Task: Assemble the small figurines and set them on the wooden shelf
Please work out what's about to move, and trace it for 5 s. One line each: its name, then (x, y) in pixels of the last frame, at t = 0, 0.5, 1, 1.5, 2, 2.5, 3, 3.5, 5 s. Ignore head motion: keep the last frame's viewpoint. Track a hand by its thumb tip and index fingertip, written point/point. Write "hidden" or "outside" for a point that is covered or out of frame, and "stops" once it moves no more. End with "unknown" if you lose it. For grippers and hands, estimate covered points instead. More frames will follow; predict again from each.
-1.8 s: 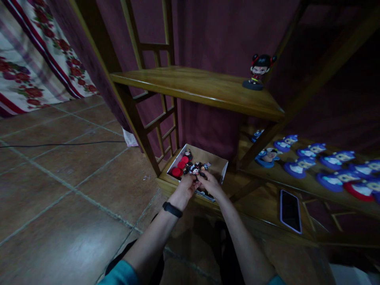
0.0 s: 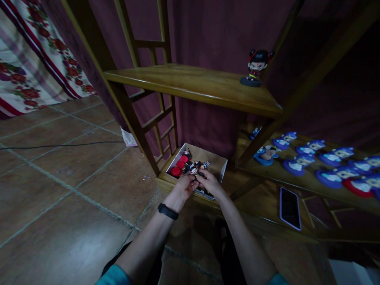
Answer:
black-haired figurine with dark round base: (195, 172) (198, 172) (200, 171) (198, 170) (199, 168) (198, 168) (198, 168) (198, 168) (198, 163)
left hand: (197, 178)/(196, 174) (198, 177)/(196, 173) (198, 174)/(196, 171) (198, 173)/(195, 170) (200, 170)/(198, 169) (198, 172)/(197, 169) (199, 172)/(197, 169) (199, 173)/(196, 169) (202, 171)/(199, 166)
right hand: (197, 176)/(195, 171) (198, 176)/(198, 168) (199, 175)/(199, 167) (199, 174)/(200, 171) (200, 172)/(201, 171) (201, 172)/(200, 169) (201, 172)/(200, 171) (201, 172)/(200, 170) (202, 171)/(201, 165)

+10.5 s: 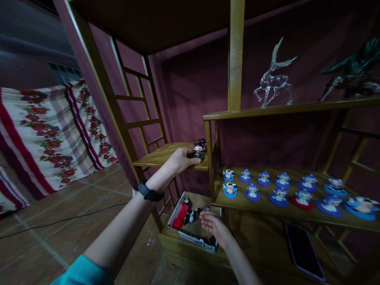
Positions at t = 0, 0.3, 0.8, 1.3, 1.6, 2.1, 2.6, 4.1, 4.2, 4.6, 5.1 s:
right hand: (207, 216)/(204, 213) (206, 216)/(203, 213) (206, 215)/(204, 213) (205, 216)/(204, 214) (208, 220)/(205, 218) (207, 235)/(208, 237) (210, 236)/(209, 236) (203, 210)/(204, 209) (203, 210)/(204, 210) (197, 215)/(197, 212) (207, 235)/(206, 236)

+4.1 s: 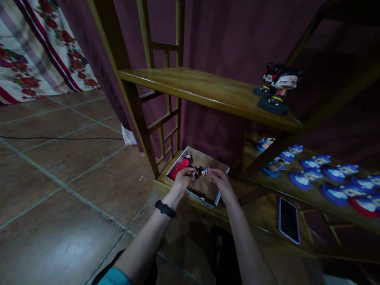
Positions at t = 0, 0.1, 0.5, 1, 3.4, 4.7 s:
small figurine with black hair buns: hidden hidden hidden hidden (210, 182) (204, 174)
left hand: (198, 177)/(197, 171) (199, 179)/(199, 173) (205, 182)/(205, 176) (198, 189)/(199, 188) (192, 162)/(196, 159) (197, 174)/(195, 172)
right hand: (210, 172)/(210, 171) (210, 173)/(210, 172) (204, 177)/(203, 173) (206, 194)/(203, 193) (210, 188)/(206, 181) (202, 175)/(202, 170)

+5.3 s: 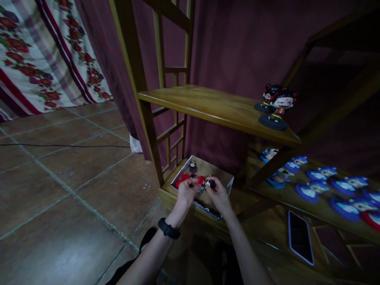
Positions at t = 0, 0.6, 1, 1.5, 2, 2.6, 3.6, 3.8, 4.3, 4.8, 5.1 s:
red round figurine base: (200, 181) (203, 184) (203, 184) (209, 178) (210, 180) (211, 180) (204, 181) (205, 181) (207, 180) (205, 184) (205, 189)
left hand: (203, 185)/(202, 182) (204, 189)/(205, 185) (203, 189)/(206, 185) (210, 190)/(212, 185) (211, 190)/(213, 185) (212, 191)/(214, 185) (205, 186)/(206, 181) (207, 188)/(208, 181) (208, 187)/(209, 182) (206, 190)/(207, 185) (207, 188)/(206, 187)
right hand: (208, 186)/(206, 180) (209, 189)/(207, 183) (208, 188)/(207, 183) (211, 185)/(214, 178) (213, 185)/(214, 179) (213, 185)/(215, 178) (210, 187)/(210, 177) (212, 187)/(211, 180) (212, 187)/(209, 181) (212, 190)/(206, 184) (211, 192)/(205, 183)

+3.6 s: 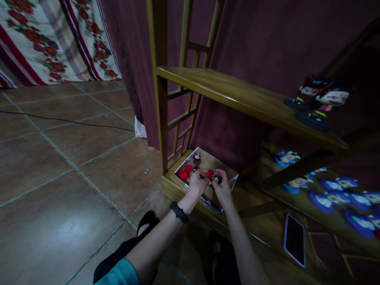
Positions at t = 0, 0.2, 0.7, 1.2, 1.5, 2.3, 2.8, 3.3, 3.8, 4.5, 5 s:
small figurine with black hair buns: (216, 179) (217, 180) (217, 179) (214, 180) (214, 181) (209, 173) (218, 177) (223, 179) (212, 174) stops
red round figurine base: (209, 174) (210, 175) (212, 174) (209, 177) (209, 183) (207, 179) stops
left hand: (210, 180)/(211, 174) (211, 181)/(213, 175) (212, 181)/(214, 176) (210, 184)/(212, 179) (211, 182)/(210, 181) (207, 174)/(204, 172) (209, 177)/(214, 171) (213, 180)/(219, 171) (211, 175)/(210, 172) (210, 177)/(208, 175) (208, 175)/(207, 174)
right hand: (214, 181)/(216, 171) (216, 182)/(216, 175) (217, 182)/(215, 176) (216, 185)/(211, 177) (215, 187)/(210, 176) (211, 177)/(212, 173) (214, 178)/(216, 174) (216, 180)/(219, 172) (213, 176)/(214, 174) (212, 179)/(213, 178) (214, 176)/(214, 174)

